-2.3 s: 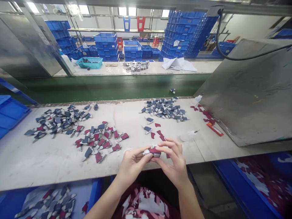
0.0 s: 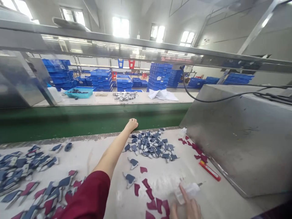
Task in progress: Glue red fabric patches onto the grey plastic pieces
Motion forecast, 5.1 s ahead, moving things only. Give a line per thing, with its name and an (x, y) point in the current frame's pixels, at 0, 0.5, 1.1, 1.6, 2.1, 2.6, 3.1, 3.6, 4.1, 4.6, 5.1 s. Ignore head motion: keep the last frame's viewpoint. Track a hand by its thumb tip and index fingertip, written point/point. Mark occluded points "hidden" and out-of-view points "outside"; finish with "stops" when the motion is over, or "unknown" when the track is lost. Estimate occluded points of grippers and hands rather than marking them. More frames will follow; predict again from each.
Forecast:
translucent glue bottle: (188, 192) outside outside outside outside outside outside outside outside (171, 189) (172, 193)
grey plastic piece: (134, 121) (124, 183) outside outside outside outside outside outside outside outside outside
left hand: (146, 125)/(146, 121) (134, 175)/(135, 171) (127, 216)/(127, 214) (128, 216)/(127, 214) (128, 217)/(128, 214) (128, 218)/(128, 213) (129, 218)/(129, 214) (128, 218)/(130, 213) (128, 218)/(130, 213) (128, 216)/(129, 212) (126, 214)/(126, 209)
right hand: (182, 197)/(185, 184) (193, 208)/(203, 206) outside/(150, 218) outside/(148, 218) outside outside outside outside outside (177, 189)/(191, 185) (151, 196)/(144, 192)

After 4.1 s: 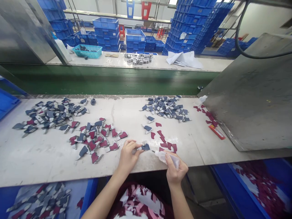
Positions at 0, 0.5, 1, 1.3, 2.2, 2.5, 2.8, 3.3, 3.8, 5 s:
translucent glue bottle: (168, 159) (181, 137) (187, 137) stops
grey plastic piece: (145, 147) (144, 146) (143, 145) (143, 144) (139, 141) (138, 142) (142, 146) (147, 155) (145, 152) (96, 125)
red fabric patch: (153, 135) (153, 135) (152, 134) (149, 136) (139, 144) (140, 145) (143, 148) (147, 158) hidden hidden
left hand: (148, 148)/(149, 146) (148, 147)/(148, 146) (147, 146)/(147, 144) (146, 145)/(146, 143) (144, 145)/(143, 141) (145, 145)/(142, 142) (147, 147)/(144, 140) (151, 159)/(152, 153) (150, 154)/(149, 152) (107, 130)/(108, 128)
right hand: (172, 154)/(169, 153) (187, 137)/(199, 137) (166, 139)/(160, 136) (159, 137)/(154, 136) (149, 142)/(148, 142) (149, 144)/(147, 144) (152, 147)/(150, 140) (155, 158)/(150, 151) (152, 153)/(149, 152) (164, 146)/(168, 138)

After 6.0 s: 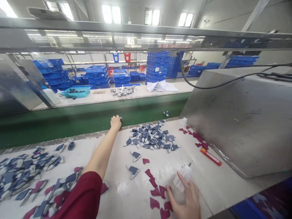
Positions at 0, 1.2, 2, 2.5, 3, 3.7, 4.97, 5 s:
translucent glue bottle: (182, 177) (153, 205) (154, 204) (153, 210) (151, 208) (173, 193) (183, 181) (183, 181)
grey plastic piece: (120, 119) (125, 203) stops
left hand: (129, 119)/(126, 117) (135, 201)/(134, 196) (135, 200)/(134, 196) (137, 202)/(134, 196) (137, 203)/(134, 197) (133, 208)/(134, 199) (124, 158)/(130, 148) (123, 162)/(129, 153)
right hand: (175, 183)/(183, 172) (152, 198)/(154, 194) (155, 200)/(156, 196) (151, 203)/(153, 199) (149, 202)/(150, 199) (171, 188)/(175, 184) (155, 172)/(151, 175) (156, 173)/(150, 176)

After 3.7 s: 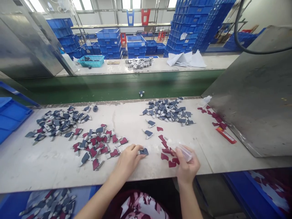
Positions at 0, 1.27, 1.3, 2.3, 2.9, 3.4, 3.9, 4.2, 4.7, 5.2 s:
translucent glue bottle: (182, 152) (193, 146) stops
grey plastic piece: (143, 152) (142, 152) (142, 152) (146, 153) (148, 159) (150, 170) (151, 174) (151, 172) (149, 170) (151, 162)
red fabric patch: (161, 137) (156, 136) (156, 135) (146, 157) hidden hidden hidden hidden hidden (147, 168)
left hand: (148, 155)/(149, 150) (141, 122)/(147, 115) (140, 125)/(146, 119) (153, 160)/(151, 153) (157, 168)/(154, 160) (157, 177)/(157, 161) (155, 182)/(157, 171) (153, 181)/(154, 169) (153, 177)/(152, 167) (148, 170)/(157, 164)
right hand: (182, 147)/(185, 146) (167, 137)/(162, 138) (168, 138)/(162, 139) (156, 154)/(156, 155) (159, 163)/(159, 162) (162, 174)/(158, 167) (162, 175)/(158, 170) (161, 173)/(156, 167) (158, 172)/(154, 163) (156, 166)/(155, 159)

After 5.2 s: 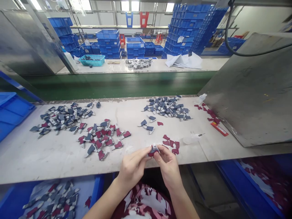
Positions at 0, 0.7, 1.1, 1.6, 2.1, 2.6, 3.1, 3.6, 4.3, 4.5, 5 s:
translucent glue bottle: (191, 139) (191, 139) (191, 139) (191, 139) (192, 152) (169, 151) (168, 150) (170, 150) (166, 149) stops
grey plastic piece: (154, 150) (149, 157) hidden hidden hidden hidden hidden hidden hidden hidden hidden
grey plastic piece: (144, 123) (144, 123) (144, 123) (144, 123) (144, 139) (149, 145) stops
left hand: (153, 155)/(161, 149) (157, 158)/(162, 154) (126, 144)/(130, 139) (140, 127)/(142, 120) (146, 132)/(149, 134) (151, 146)/(154, 143) stops
right hand: (160, 152)/(158, 147) (158, 156)/(157, 158) (180, 144)/(189, 140) (182, 141)/(189, 134) (183, 146)/(198, 143) (168, 147)/(170, 145) (168, 146)/(169, 145) (171, 146)/(171, 146) (166, 145)/(166, 145) stops

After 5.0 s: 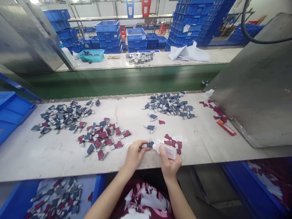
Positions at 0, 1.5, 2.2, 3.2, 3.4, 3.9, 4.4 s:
translucent glue bottle: (166, 150) (201, 139) stops
grey plastic piece: (149, 145) (150, 143) (155, 143) (157, 148) (159, 152) (159, 153) (157, 149)
red fabric patch: (179, 144) (179, 144) (165, 145) (158, 152) (158, 156) hidden hidden
left hand: (154, 146)/(155, 143) (154, 145)/(154, 142) (158, 148)/(157, 141) (163, 154)/(160, 146) (165, 158)/(162, 149) (165, 160)/(163, 153) (160, 155)/(162, 148)
right hand: (166, 146)/(166, 145) (203, 139)/(233, 141) (174, 145)/(173, 145) (165, 151)/(164, 145) (166, 154)/(164, 150) (168, 154)/(164, 150) (164, 149)/(161, 145)

